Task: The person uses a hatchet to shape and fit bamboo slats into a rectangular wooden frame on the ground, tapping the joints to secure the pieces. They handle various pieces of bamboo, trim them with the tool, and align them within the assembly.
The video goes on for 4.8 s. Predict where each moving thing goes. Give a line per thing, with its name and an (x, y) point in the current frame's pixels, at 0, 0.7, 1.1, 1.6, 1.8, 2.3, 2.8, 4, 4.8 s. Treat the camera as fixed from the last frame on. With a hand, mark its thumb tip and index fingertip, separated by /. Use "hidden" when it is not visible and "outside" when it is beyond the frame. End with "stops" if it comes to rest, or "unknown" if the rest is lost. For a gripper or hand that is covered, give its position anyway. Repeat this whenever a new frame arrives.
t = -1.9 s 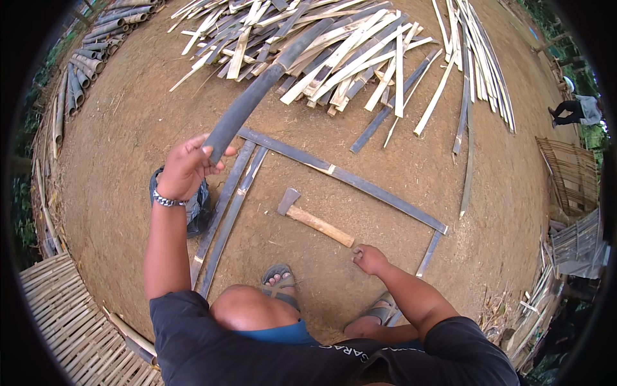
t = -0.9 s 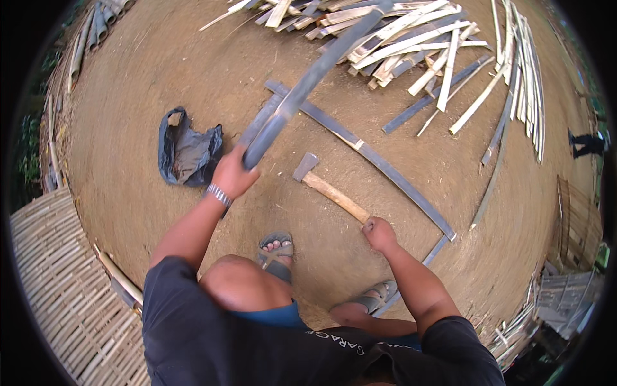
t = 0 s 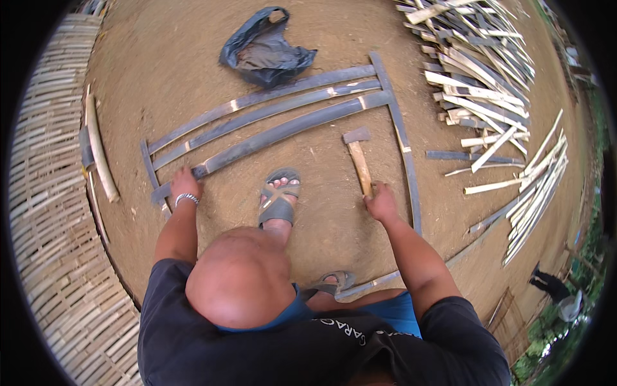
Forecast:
wide dark bamboo slat: (270, 138) (266, 149) (270, 148) (288, 141) (297, 140) (280, 137) (277, 132) stops
wooden-handled hatchet: (360, 162) (362, 160) (364, 177) stops
left hand: (199, 183)/(188, 167) (231, 166)/(235, 152) (235, 168)/(238, 150) (274, 155)/(277, 132) (288, 153)/(297, 129) (270, 149)/(279, 126) (266, 147)/(274, 123) (266, 142)/(272, 121) (270, 143)/(277, 122)
right hand: (366, 198)/(375, 185) (366, 198)/(378, 172) (377, 211)/(388, 186) (404, 185)/(417, 167) (407, 184)/(415, 166) (411, 182)/(416, 164) (414, 177)/(420, 161) (414, 179)/(415, 165) (411, 180)/(411, 166)

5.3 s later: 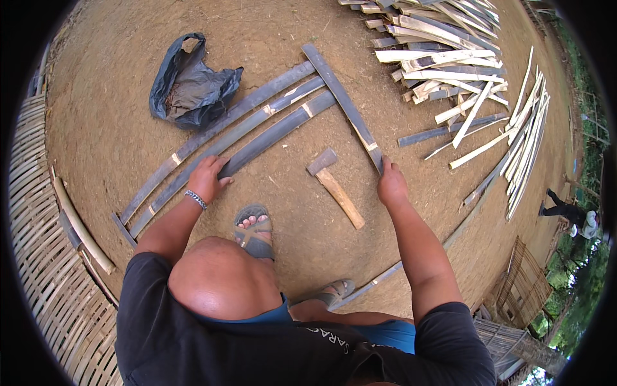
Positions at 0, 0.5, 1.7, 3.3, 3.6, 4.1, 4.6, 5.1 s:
wide dark bamboo slat: (232, 165) (234, 164) (234, 166) (255, 145) (255, 145) (296, 119) (303, 117) (298, 121)
dark bamboo slat with pale notch: (372, 147) (372, 146) (364, 141) (347, 124) (346, 123) (342, 108) (339, 102) (337, 102)
left hand: (228, 181)/(225, 160) (228, 182)/(225, 161) (229, 183)/(225, 163) (325, 99)/(332, 72) (316, 108)/(332, 69) (290, 139)/(297, 111) stops
right hand: (387, 178)/(385, 158) (376, 175)/(385, 150) (367, 157)/(370, 134) (354, 143)/(352, 124) (353, 143)/(352, 123) (343, 113)/(351, 113) (335, 103)/(341, 98) (334, 104)/(342, 99)

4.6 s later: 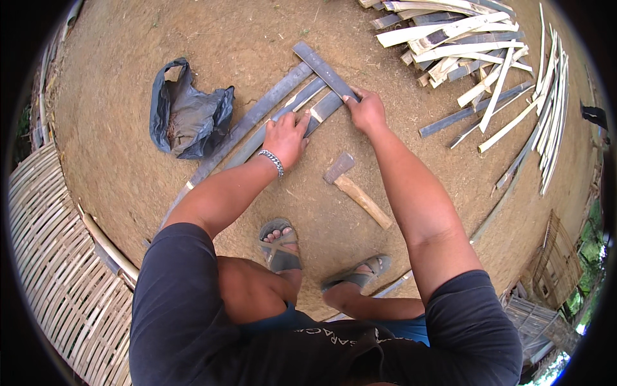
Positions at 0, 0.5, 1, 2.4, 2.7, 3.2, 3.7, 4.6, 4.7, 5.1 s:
wide dark bamboo slat: (310, 123) (306, 127) (302, 133) (309, 125) (307, 128) (257, 175) stops
left hand: (306, 141)/(307, 113) (304, 145)/(306, 115) (300, 153)/(301, 123) (303, 144)/(304, 115) (303, 145)/(304, 115) (197, 111)/(195, 109) (167, 127)/(165, 118) (173, 119)/(171, 119) stops

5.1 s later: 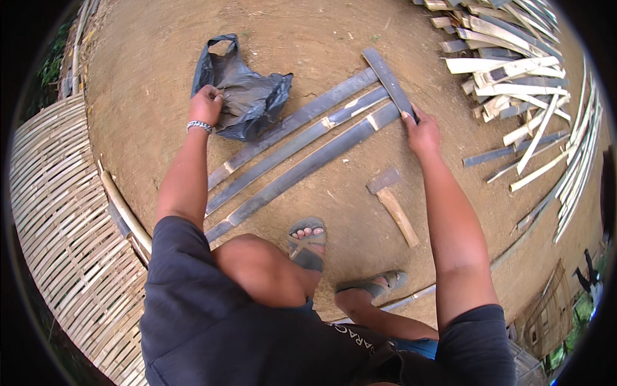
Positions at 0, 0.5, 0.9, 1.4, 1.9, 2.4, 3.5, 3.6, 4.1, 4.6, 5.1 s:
wooden-handled hatchet: (393, 207) (393, 207) (389, 203) (381, 208) (409, 192) (428, 136) (441, 132) (440, 132) (438, 133) (422, 133) (431, 128)
dark bamboo slat with pale notch: (407, 110) (436, 168) stops
small metal nail: hidden hidden (389, 91) (394, 100) (398, 104) (398, 105) hidden hidden hidden hidden hidden
left hand: (218, 96)/(215, 97) (319, 74)/(322, 59) (394, 96)/(391, 91) (398, 102)/(394, 99) (401, 106)/(399, 103) (402, 106)/(399, 105) (380, 136)/(376, 92) (383, 132)/(380, 87) (390, 128)/(395, 93) unknown
right hand: (403, 114)/(412, 104) (396, 207)/(408, 185) (389, 222)/(398, 203) (378, 230)/(390, 213) (394, 213)/(404, 199) (414, 153)/(431, 135) (421, 151)/(440, 138) (420, 151)/(438, 138) (423, 155)/(436, 141) (411, 161)/(427, 138) (419, 163)/(435, 139)

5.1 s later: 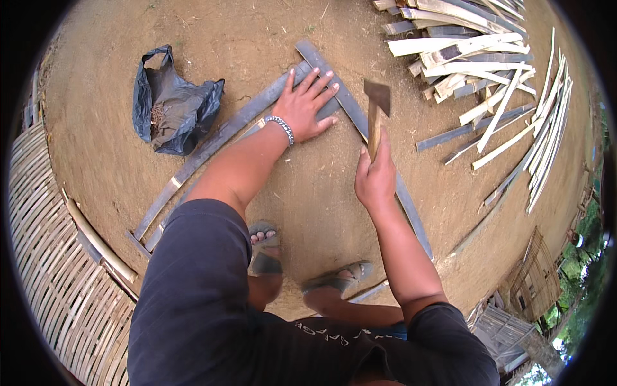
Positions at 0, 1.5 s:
wooden-handled hatchet: (375, 122) (357, 132)
right hand: (366, 159)/(382, 131) (352, 154)/(366, 135)

